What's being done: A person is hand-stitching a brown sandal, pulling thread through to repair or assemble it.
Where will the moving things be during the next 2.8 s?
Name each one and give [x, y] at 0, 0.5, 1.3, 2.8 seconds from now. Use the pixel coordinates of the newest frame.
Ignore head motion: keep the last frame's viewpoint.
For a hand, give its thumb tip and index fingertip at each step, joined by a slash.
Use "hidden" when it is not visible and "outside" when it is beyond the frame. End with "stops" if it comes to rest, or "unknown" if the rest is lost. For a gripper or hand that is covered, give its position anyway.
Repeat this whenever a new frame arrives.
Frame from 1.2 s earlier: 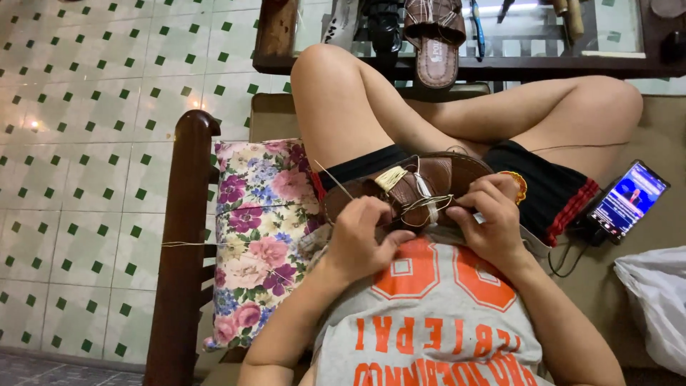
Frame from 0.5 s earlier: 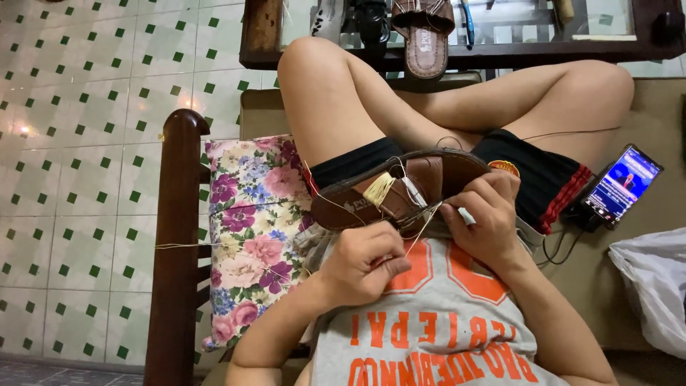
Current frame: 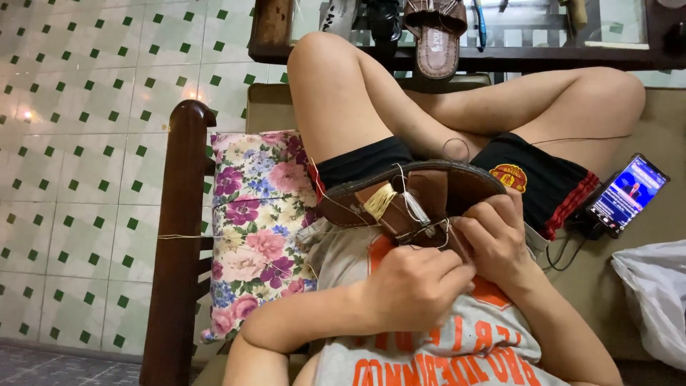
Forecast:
brown leather sandal: [413, 199] [415, 201] [411, 192] [397, 177]
long needle with cream thread: [442, 242] [412, 248] [357, 258] [435, 141]
left hand: [471, 280]/[460, 281] [422, 272]/[432, 256] [343, 274]/[343, 283] [386, 179]/[403, 169]
right hand: [450, 221]/[454, 224] [448, 224]/[457, 229] [444, 210]/[461, 220] [402, 180]/[401, 192]

